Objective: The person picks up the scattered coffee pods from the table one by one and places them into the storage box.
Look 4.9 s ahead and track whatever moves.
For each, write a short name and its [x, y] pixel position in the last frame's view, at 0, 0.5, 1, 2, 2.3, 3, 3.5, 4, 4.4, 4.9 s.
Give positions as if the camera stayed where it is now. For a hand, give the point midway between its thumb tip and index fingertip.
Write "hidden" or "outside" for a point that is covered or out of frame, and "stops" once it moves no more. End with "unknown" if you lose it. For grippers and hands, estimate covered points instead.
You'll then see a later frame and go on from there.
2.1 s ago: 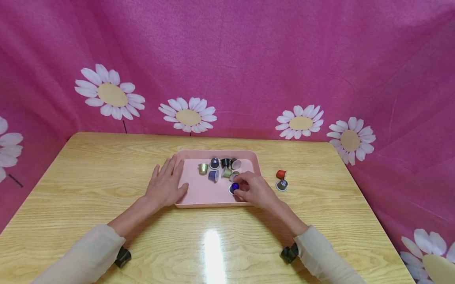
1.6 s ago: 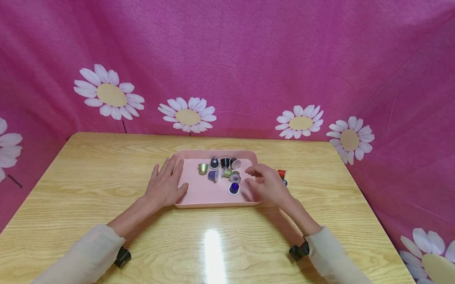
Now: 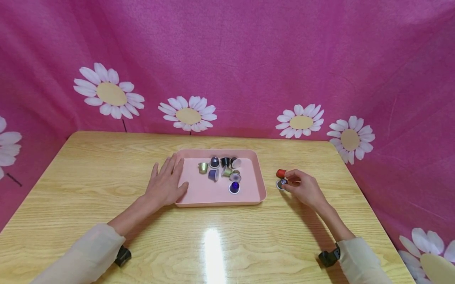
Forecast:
dark blue-gray coffee pod: [282, 184] [282, 183] [282, 183] [271, 176] [264, 174] [241, 176] [232, 180] [226, 182] [223, 183] [221, 183]
right hand: [284, 181] [283, 182] [283, 183] [272, 176] [266, 174] [245, 175] [234, 179] [229, 181] [226, 182] [225, 182]

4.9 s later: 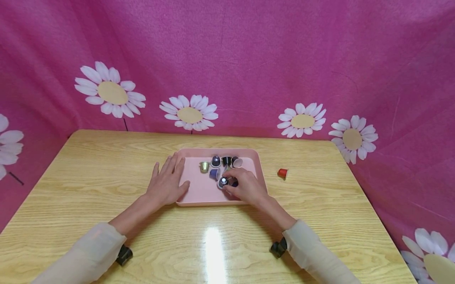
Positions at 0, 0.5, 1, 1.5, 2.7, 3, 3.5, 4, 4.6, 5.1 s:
right hand: [226, 181] [226, 182] [226, 182] [226, 182] [242, 168] [256, 164] [269, 164] [279, 168] [281, 171] [282, 171]

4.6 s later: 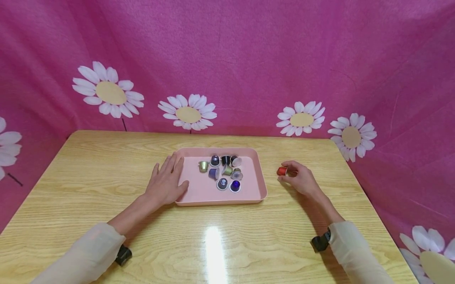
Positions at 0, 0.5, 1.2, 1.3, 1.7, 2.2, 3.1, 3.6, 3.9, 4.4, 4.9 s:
red coffee pod: [282, 171] [282, 170] [282, 167] [281, 166] [271, 165] [258, 164] [228, 170] [215, 175] [211, 177] [208, 177] [208, 179]
right hand: [281, 170] [281, 170] [281, 168] [280, 167] [270, 165] [257, 166] [229, 172] [217, 177] [213, 178] [211, 178] [210, 179]

